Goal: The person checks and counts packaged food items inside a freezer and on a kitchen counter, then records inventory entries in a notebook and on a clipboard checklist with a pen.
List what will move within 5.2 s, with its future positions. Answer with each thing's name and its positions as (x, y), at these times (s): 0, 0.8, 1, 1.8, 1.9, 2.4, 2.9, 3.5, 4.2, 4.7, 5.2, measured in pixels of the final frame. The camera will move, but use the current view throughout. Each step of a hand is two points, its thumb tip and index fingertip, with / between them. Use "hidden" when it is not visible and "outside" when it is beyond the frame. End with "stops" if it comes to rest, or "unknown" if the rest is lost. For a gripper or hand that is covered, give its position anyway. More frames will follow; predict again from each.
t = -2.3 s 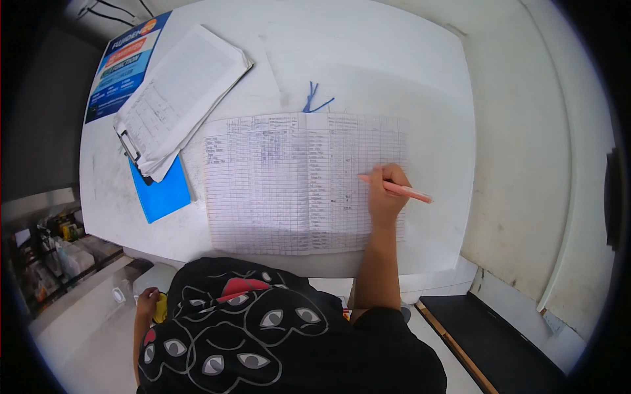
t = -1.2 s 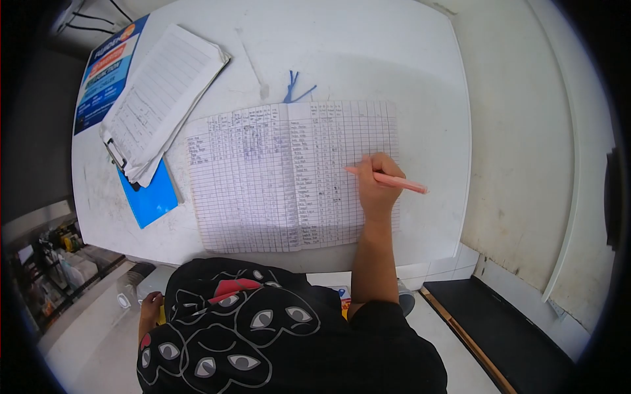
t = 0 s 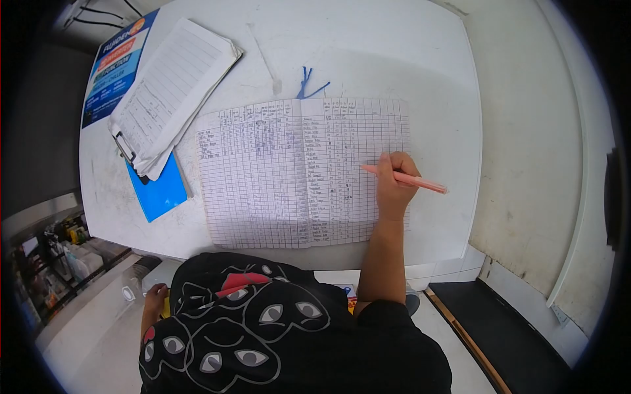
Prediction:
pink pen: (405, 178) (330, 214) (127, 282) (69, 279) (64, 272) (41, 265) (45, 304) (71, 349) (97, 360) stops
yellow and black cloth: (166, 305) (161, 303) (131, 311) (69, 287) (62, 280) (39, 266) (41, 289) (63, 325) (98, 367) stops
silver upright freezer door: hidden hidden (53, 128) (53, 128) (53, 128) (53, 128) (50, 155) (83, 322) (120, 321) (124, 333) (125, 314)
left hand: (165, 287)/(165, 286) (153, 291)/(153, 293) (122, 304)/(125, 305) (75, 298)/(66, 288) (66, 292)/(60, 281) (25, 251)/(20, 243) (29, 264)/(22, 250) (45, 292)/(43, 290) (29, 261)/(26, 262) (32, 265)/(27, 262) (38, 272)/(30, 256)
right hand: (384, 155)/(390, 174) (307, 187)/(304, 194) (112, 270)/(119, 257) (72, 289)/(67, 281) (66, 282)/(61, 275) (40, 270)/(38, 265) (42, 293)/(40, 290) (65, 341)/(67, 344) (94, 360)/(100, 365) stops

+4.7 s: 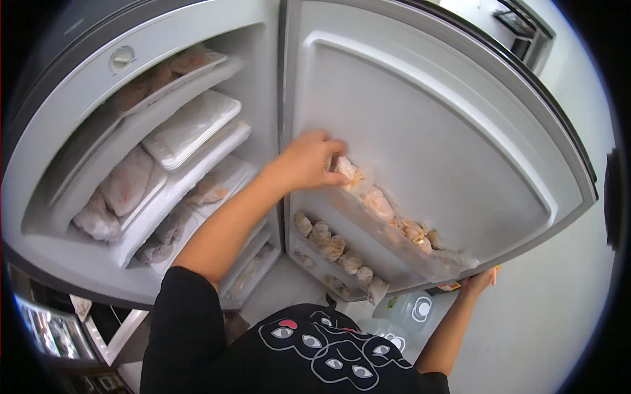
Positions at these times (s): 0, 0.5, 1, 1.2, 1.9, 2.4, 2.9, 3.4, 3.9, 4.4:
pink pen: (494, 277) (491, 280) (490, 286) (501, 295) (402, 235) (388, 229) (406, 233) (464, 264) (509, 297) (509, 323)
yellow and black cloth: (502, 261) (500, 266) (500, 267) (505, 268) (476, 229) (461, 225) (461, 230) (453, 244) (470, 281) (468, 298)
silver upright freezer door: (424, 148) (419, 165) (424, 165) (398, 169) stops
bunch of bagged orange food portions: (347, 172) (362, 172) (366, 175) (366, 179) (285, 175) (279, 198) (243, 198) (262, 158) (303, 139) (339, 164)
single bagged orange food portion: hidden hidden hidden hidden hidden hidden (406, 218) (444, 238) (494, 308) (494, 330)
left hand: (342, 181)/(340, 152) (357, 188)/(335, 153) (355, 186)/(338, 157) (358, 192)/(341, 162) (266, 162)/(298, 156) (279, 174)/(306, 183) (230, 187)/(267, 182) (247, 146)/(282, 137) (293, 130)/(317, 123) (338, 144)/(361, 145)
right hand: (490, 258)/(493, 252) (493, 261)/(496, 254) (501, 267)/(501, 258) (506, 272)/(510, 266) (409, 234)/(399, 209) (394, 226)/(396, 208) (405, 231)/(405, 220) (450, 248)/(454, 238) (499, 283)/(494, 276) (502, 313)/(499, 300)

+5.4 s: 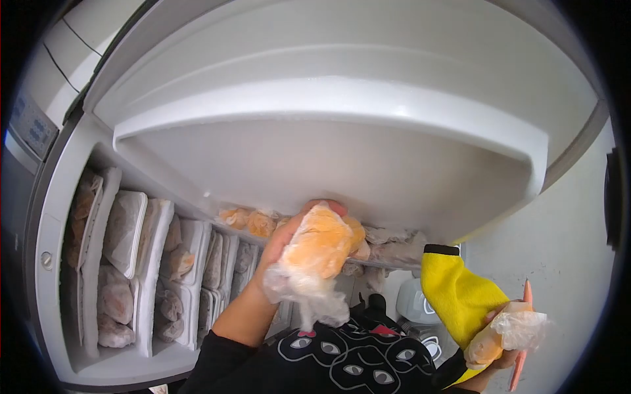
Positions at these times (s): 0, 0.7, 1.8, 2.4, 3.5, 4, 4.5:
pink pen: (524, 335) (521, 339) (406, 342) (498, 236) (457, 383) outside (372, 352)
yellow and black cloth: (459, 300) (462, 313) (342, 337) (462, 263) outside outside (336, 368)
silver upright freezer door: (335, 153) (335, 153) (335, 153) (343, 120) (295, 184) (207, 251) (154, 261)
bunch of bagged orange food portions: (315, 254) (212, 202) (234, 204) (234, 204) (234, 204) hidden hidden
single bagged orange food portion: (505, 335) (509, 330) (292, 229) (292, 229) (292, 229) hidden hidden
left hand: (300, 213)/(331, 206) (201, 218)/(188, 201) (279, 264)/(270, 231) (299, 295)/(270, 272) (312, 382)/(301, 361) outside/(270, 379) (278, 390)/(269, 387)
right hand: (517, 344)/(524, 291) (513, 334)/(522, 283) (375, 314)/(365, 286) (484, 218)/(475, 213) (425, 386)/(418, 376) outside (353, 359)/(332, 342)

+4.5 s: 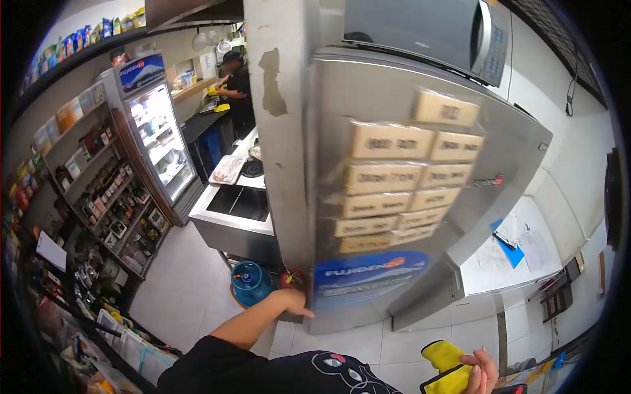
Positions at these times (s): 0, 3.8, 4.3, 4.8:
pink pen: (483, 374) hidden hidden (549, 241)
yellow and black cloth: (447, 366) hidden (525, 269) (525, 268)

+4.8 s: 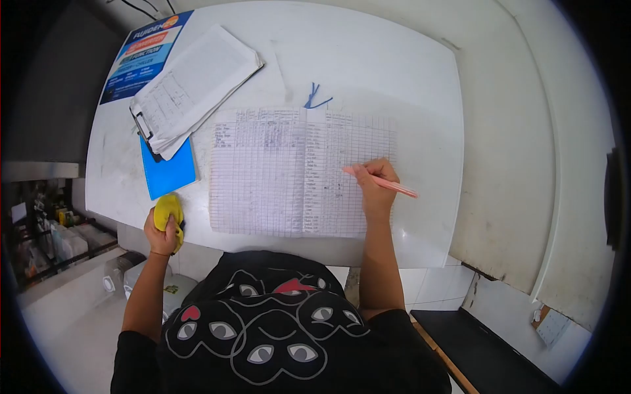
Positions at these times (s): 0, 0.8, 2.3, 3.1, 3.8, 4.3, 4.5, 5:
pink pen: (382, 181) (382, 185) (382, 185) (381, 184) (368, 177) (207, 210) (216, 227) (308, 275)
yellow and black cloth: (169, 216) (168, 216) (168, 217) (167, 216) (173, 215) (122, 180) (119, 157) (113, 168)
left hand: (170, 215)/(168, 209) (170, 215)/(168, 208) (170, 216)/(168, 209) (169, 216)/(168, 208) (170, 221)/(163, 211) (108, 176)/(109, 175) (106, 159)/(100, 148) (132, 143)/(140, 144)
right hand: (361, 165)/(367, 177) (366, 166)/(370, 182) (366, 165)/(370, 181) (367, 165)/(370, 181) (347, 158)/(349, 173) (197, 191)/(192, 183) (210, 210)/(207, 203) (306, 251)/(306, 250)

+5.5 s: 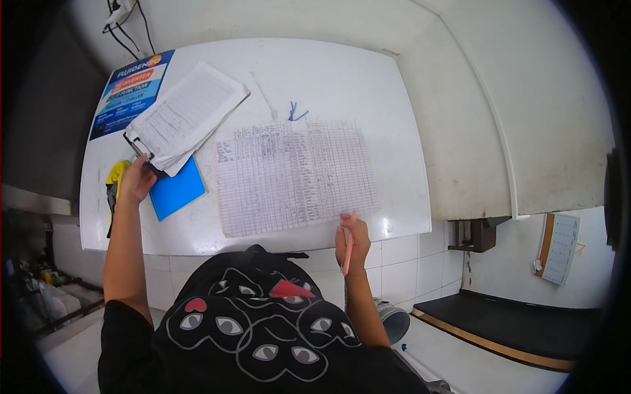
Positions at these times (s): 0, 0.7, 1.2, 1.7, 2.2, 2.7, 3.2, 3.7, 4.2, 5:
pink pen: (349, 246) (327, 209) (340, 208) (325, 209) (314, 219) (192, 209) (193, 213) (194, 216) (174, 193) (164, 177)
clipboard with checklist papers: (186, 116) (174, 120) (214, 134) (208, 145) (216, 128) (252, 94) (259, 76) (264, 76) stops
left hand: (146, 155)/(150, 158) (136, 172)/(132, 157) (141, 182)/(136, 156) (148, 191)/(140, 167) (139, 188)/(132, 157) (134, 184)/(126, 136) (135, 176)/(128, 126) (137, 176)/(131, 124) (134, 178)/(128, 128) (135, 181)/(126, 128)
right hand: (341, 229)/(345, 223) (324, 198)/(323, 189) (331, 196)/(334, 189) (316, 196)/(317, 192) (296, 195)/(296, 180) (175, 200)/(170, 185) (173, 191)/(175, 193) (174, 190)/(174, 194) (160, 177)/(155, 168) (150, 164)/(145, 150)

